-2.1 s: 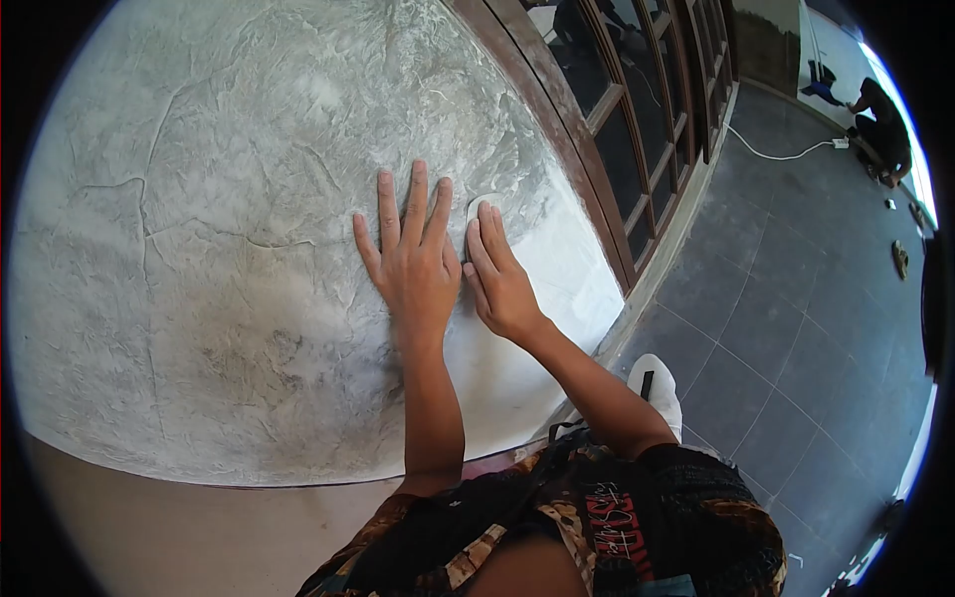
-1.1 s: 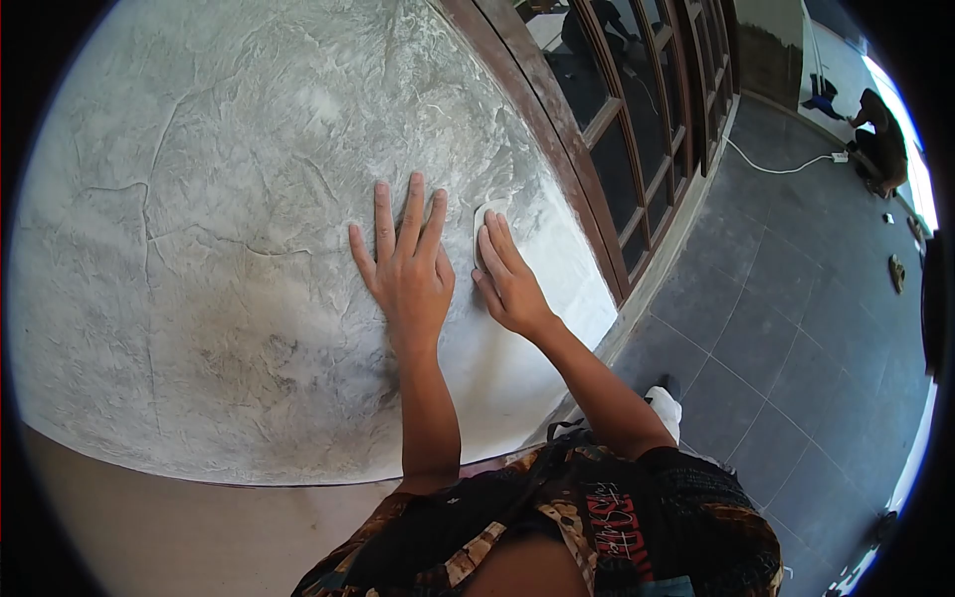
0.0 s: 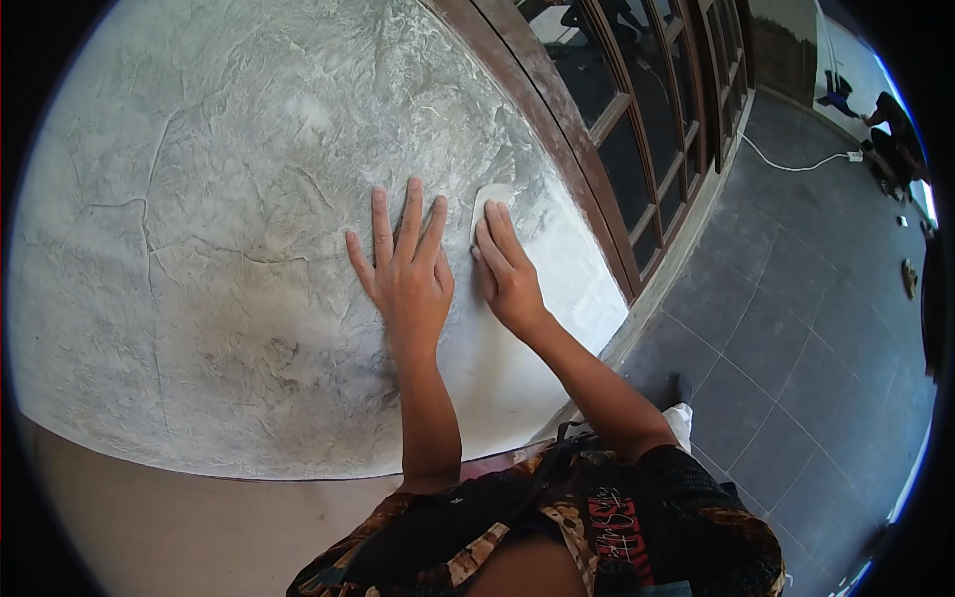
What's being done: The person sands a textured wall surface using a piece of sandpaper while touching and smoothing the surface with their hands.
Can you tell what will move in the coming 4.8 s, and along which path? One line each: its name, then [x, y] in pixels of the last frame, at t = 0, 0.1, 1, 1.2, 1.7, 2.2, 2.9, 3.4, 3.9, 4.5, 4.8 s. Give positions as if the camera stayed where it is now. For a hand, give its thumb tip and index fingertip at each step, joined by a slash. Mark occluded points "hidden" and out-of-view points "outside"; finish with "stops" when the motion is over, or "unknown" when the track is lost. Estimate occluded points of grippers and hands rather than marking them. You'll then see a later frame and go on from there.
pale gray piece of sandpaper: [491, 201] [507, 159] [479, 223] [481, 219] [481, 183] [495, 221] [493, 242] [527, 174] [473, 249] [477, 224] [488, 200]
right hand: [479, 255]/[481, 224] [485, 222]/[491, 189] [470, 272]/[472, 240] [467, 265]/[465, 233] [464, 255]/[461, 221] [477, 263]/[478, 233] [478, 276]/[479, 247] [492, 237]/[495, 206] [462, 292]/[456, 260] [463, 272]/[459, 239] [465, 261]/[461, 227]

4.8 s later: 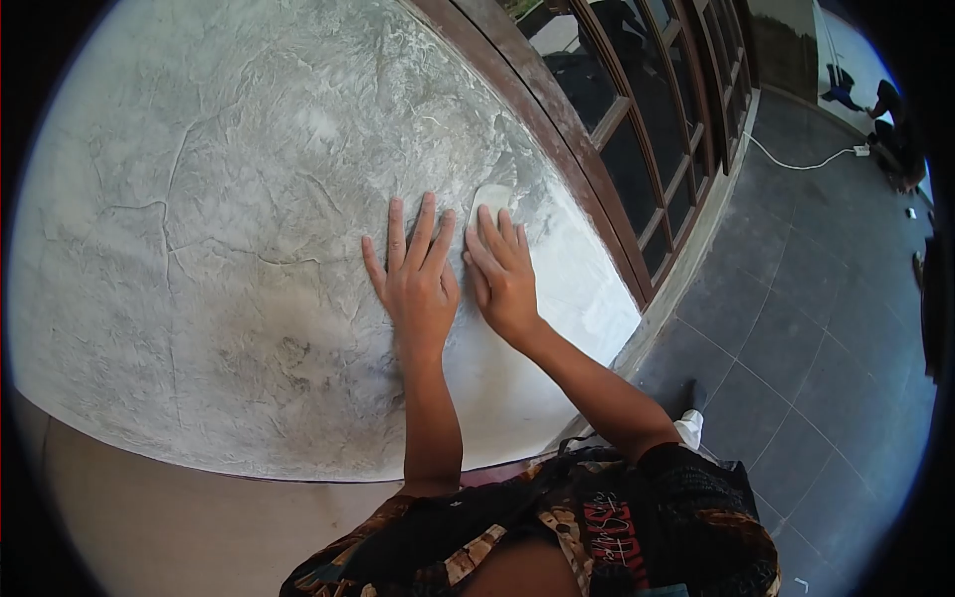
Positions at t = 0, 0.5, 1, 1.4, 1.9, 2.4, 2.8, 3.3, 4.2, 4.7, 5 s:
pale gray piece of sandpaper: [491, 204] [493, 218] [495, 219] [487, 260] [530, 192] [489, 268] [498, 219] [487, 225] [530, 182] [485, 264] [481, 256]
right hand: [471, 264]/[466, 231] [479, 276]/[472, 246] [477, 271]/[472, 241] [475, 296]/[470, 268] [496, 252]/[498, 224] [477, 305]/[475, 276] [482, 275]/[480, 244] [472, 276]/[467, 245] [500, 246]/[500, 215] [477, 305]/[469, 276] [474, 298]/[465, 267]

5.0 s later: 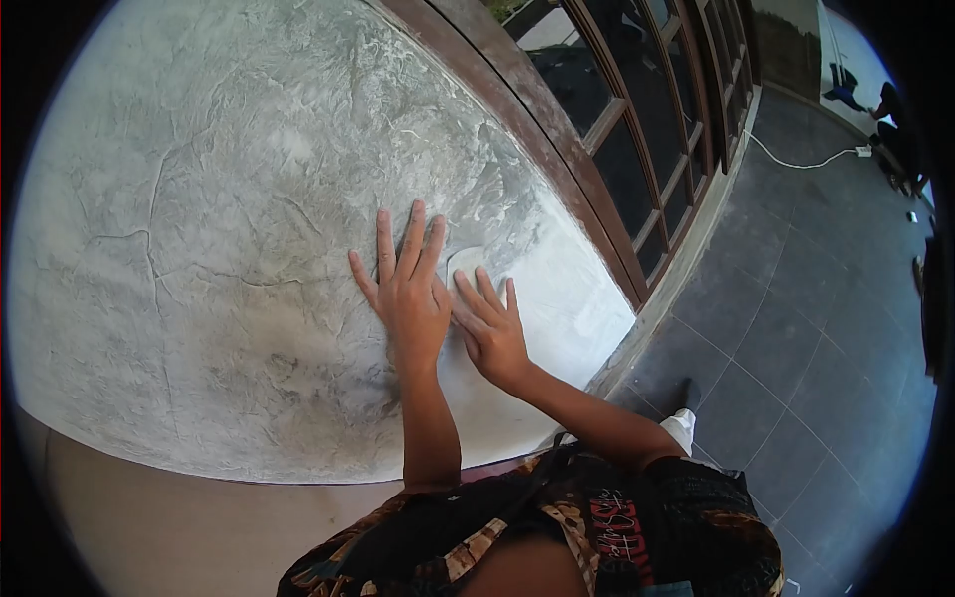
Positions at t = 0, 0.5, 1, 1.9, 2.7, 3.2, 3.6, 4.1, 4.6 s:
pale gray piece of sandpaper: [467, 267] [476, 198] [475, 263] [477, 182] [513, 186] [511, 185] [489, 149] [497, 166] [529, 193]
left hand: [426, 268]/[442, 220] [428, 267]/[441, 221] [435, 259]/[441, 220] [458, 239]/[441, 209] [484, 224]/[450, 203] [487, 213]/[450, 199] [468, 203]/[432, 183] [459, 189]/[434, 149] [466, 193]/[448, 142]
right hand: [461, 309]/[450, 279] [459, 278]/[447, 246] [470, 305]/[457, 277] [497, 242]/[473, 221] [531, 226]/[506, 210] [537, 222]/[510, 209] [526, 201]/[498, 187] [528, 215]/[502, 198] [539, 254]/[518, 208]

